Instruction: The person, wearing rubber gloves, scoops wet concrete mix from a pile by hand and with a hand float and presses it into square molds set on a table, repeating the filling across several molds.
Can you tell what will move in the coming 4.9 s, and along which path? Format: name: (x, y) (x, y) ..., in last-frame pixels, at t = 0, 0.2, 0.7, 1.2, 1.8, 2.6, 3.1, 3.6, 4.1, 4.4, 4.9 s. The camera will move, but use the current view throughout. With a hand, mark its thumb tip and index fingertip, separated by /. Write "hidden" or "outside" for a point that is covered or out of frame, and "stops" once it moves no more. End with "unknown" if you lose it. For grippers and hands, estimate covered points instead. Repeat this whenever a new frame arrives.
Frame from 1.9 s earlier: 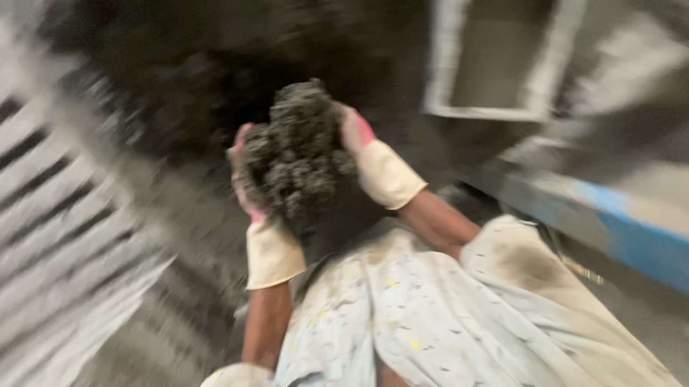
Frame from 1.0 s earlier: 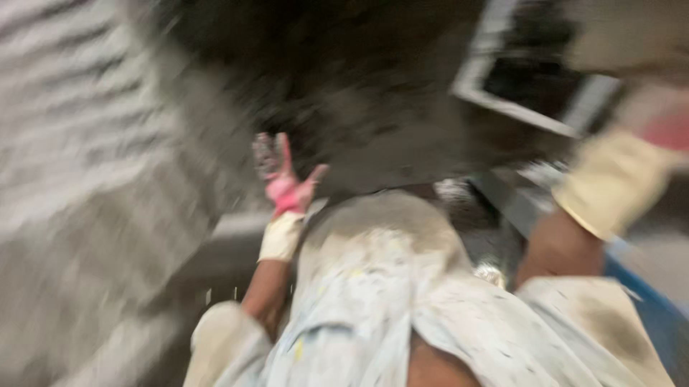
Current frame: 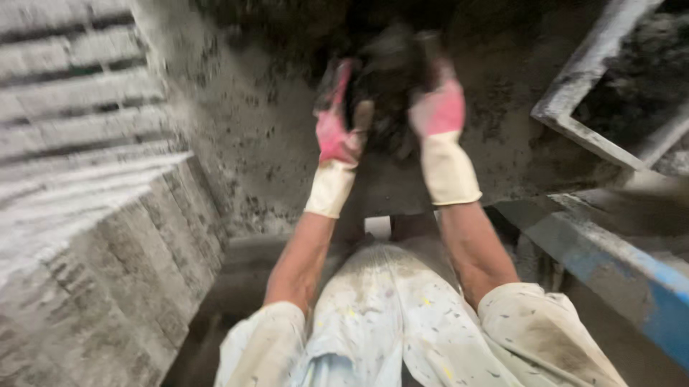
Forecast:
rounded hand float: (420, 62) (386, 120) outside outside (662, 224) (604, 241) (574, 221) (460, 146) (394, 141) (613, 121) (638, 193)
left hand: (364, 103)/(336, 65) (316, 106)/(324, 85) outside (672, 84)/outside (655, 87)/outside (680, 94)/outside (661, 83)/(688, 20) (350, 135)/(280, 87) (396, 120)/(412, 102) (615, 63)/(644, 58) (645, 143)/(676, 107)
right hand: (421, 95)/(434, 62) (380, 102)/(391, 82) outside outside (666, 229)/(683, 238) (609, 247)/(628, 254) (571, 225)/(579, 216) (469, 133)/(502, 114) (401, 126)/(417, 103) (603, 137)/(650, 116) (649, 197)/(654, 219)

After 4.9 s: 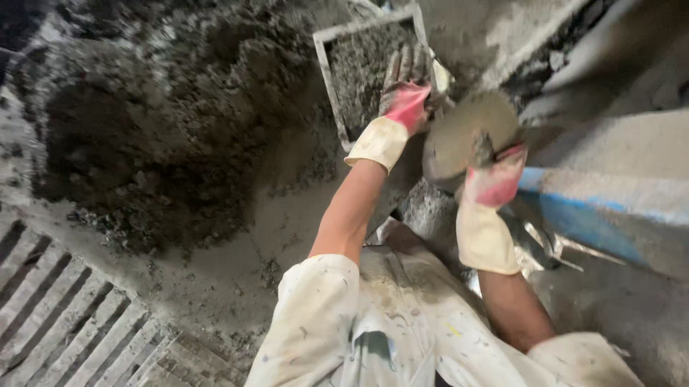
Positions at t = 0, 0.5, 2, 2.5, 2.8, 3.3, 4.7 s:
rounded hand float: (469, 134) (423, 188) (235, 376) (369, 223) (435, 148) (147, 141) hidden
square mold: hidden hidden outside (357, 129) (338, 107) (348, 108) (348, 108)
left hand: (442, 102)/(433, 70) (370, 106)/(338, 92) outside (377, 187)/(370, 181) (332, 184)/(330, 172) (128, 251)/(96, 259) (254, 127)/(260, 99)
right hand: (472, 134)/(505, 138) (457, 177)/(453, 168) (218, 319)/(201, 293) (419, 147)/(429, 132) (423, 156)/(446, 138) (150, 136)/(126, 114) (398, 92)/(391, 67)

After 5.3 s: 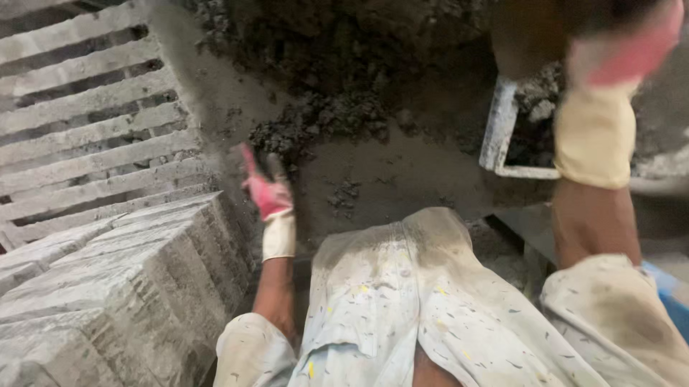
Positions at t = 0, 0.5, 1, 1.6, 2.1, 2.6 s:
rounded hand float: (540, 35) hidden hidden (578, 105) (635, 205) (607, 208)
left hand: (269, 155)/(244, 135) (368, 104)/(333, 72) (346, 94)/(339, 66) (586, 91)/(586, 45) (603, 104)/(602, 74) (557, 169)/(565, 151)

